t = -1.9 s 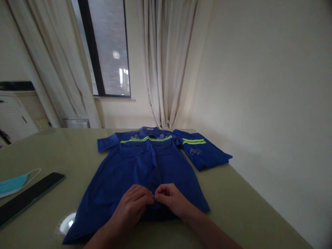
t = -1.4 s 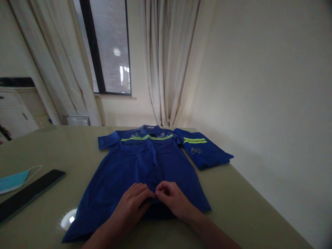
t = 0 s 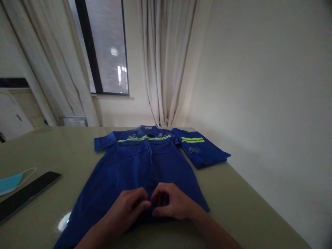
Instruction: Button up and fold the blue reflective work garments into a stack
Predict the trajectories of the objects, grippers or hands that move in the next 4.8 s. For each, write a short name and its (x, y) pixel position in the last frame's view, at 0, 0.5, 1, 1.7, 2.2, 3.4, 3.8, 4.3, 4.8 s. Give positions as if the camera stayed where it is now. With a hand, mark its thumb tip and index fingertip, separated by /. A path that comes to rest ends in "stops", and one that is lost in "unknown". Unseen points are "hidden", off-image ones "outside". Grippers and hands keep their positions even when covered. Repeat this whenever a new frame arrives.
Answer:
left hand: (147, 198)/(145, 204) (147, 191)/(155, 185) (147, 182)/(149, 181) (147, 179)/(150, 179) (148, 179)/(150, 180) (148, 180)/(152, 182) (147, 180)/(151, 181) (150, 177)/(151, 178) (148, 179)/(150, 181)
right hand: (152, 218)/(152, 205) (148, 184)/(152, 186) (154, 182)/(153, 185) (152, 178)/(152, 178) (153, 175)/(153, 175) (154, 180)/(153, 183) (152, 177)/(152, 182) stops

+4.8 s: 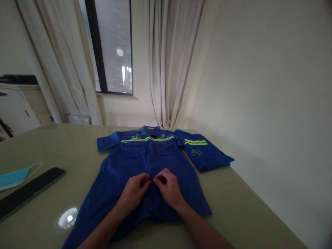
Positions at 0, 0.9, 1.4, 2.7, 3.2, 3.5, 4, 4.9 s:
blue work shirt with reflective stripes: (148, 167) (148, 174) (148, 181) (150, 181) (150, 181) (150, 181) (151, 181) (148, 185)
left hand: (150, 180)/(151, 182) (146, 191)/(152, 176) (144, 185)/(146, 183) (150, 178)/(152, 180) (150, 176)/(152, 175) (151, 175)/(150, 173) (150, 175)/(153, 177) (145, 168)/(146, 167)
right hand: (154, 179)/(154, 181) (156, 177)/(161, 186) (154, 175)/(153, 176) (154, 178)/(154, 180) (154, 177)/(152, 177) (153, 176)/(153, 177) (156, 173)/(153, 174) (152, 166)/(152, 167)

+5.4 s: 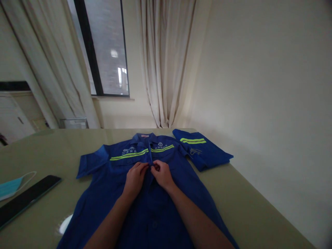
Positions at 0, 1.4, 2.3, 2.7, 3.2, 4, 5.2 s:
blue work shirt with reflective stripes: (149, 187) (149, 188) (148, 189) (148, 198) stops
left hand: (146, 166)/(150, 164) (146, 166)/(149, 166) (141, 170)/(144, 163) (142, 194)/(148, 181) (144, 168)/(147, 168) (143, 167)/(147, 166) (144, 170)/(146, 168)
right hand: (152, 167)/(150, 168) (150, 167)/(148, 166) (155, 174)/(148, 168) (144, 169)/(149, 166) (150, 165)/(149, 167) stops

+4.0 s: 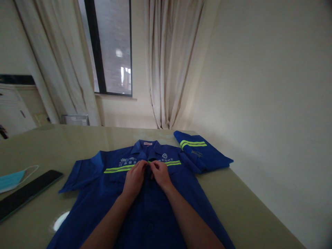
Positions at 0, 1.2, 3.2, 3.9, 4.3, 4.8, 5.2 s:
blue work shirt with reflective stripes: (149, 199) (148, 200) (141, 191) (144, 192) (144, 192) (146, 198) (148, 205)
right hand: (150, 164)/(148, 169) (149, 166)/(148, 168) (168, 163)/(170, 160) (168, 164)/(172, 160) (169, 156)/(169, 152) unknown

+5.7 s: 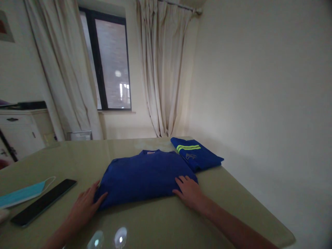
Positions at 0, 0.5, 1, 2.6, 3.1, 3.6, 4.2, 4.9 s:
blue work shirt with reflective stripes: (146, 178) (150, 197) (152, 194) (148, 193) (163, 195) (166, 198) (161, 193) (167, 194)
left hand: (104, 193)/(101, 183) (108, 182)/(105, 177) (115, 179)/(117, 167) (115, 177)/(105, 161) (150, 219)/(162, 197) (132, 224)/(138, 191) (157, 211)/(174, 201) (166, 215)/(167, 192)
right hand: (173, 188)/(175, 183) (186, 171)/(190, 171) (189, 163)/(184, 161) (144, 185)/(146, 174) (165, 169)/(165, 166) (173, 173)/(174, 165) (174, 171)/(175, 166) (171, 170)/(171, 159)

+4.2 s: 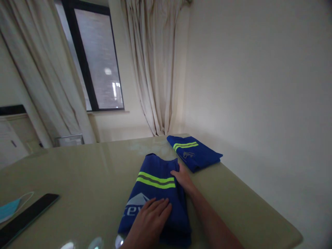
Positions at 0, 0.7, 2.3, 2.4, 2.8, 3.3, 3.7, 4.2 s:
blue work shirt with reflective stripes: (158, 197) (163, 197) (159, 191) (158, 194) (188, 148) (195, 152) (197, 148) (205, 125)
left hand: (154, 219)/(173, 206) (164, 221)/(164, 196) (142, 184)/(131, 170) (141, 184)/(131, 170) (141, 180)/(139, 168) (143, 182)/(144, 174) (145, 184)/(147, 177) (146, 184)/(147, 177)
right hand: (172, 171)/(173, 165) (168, 171)/(168, 159) unknown

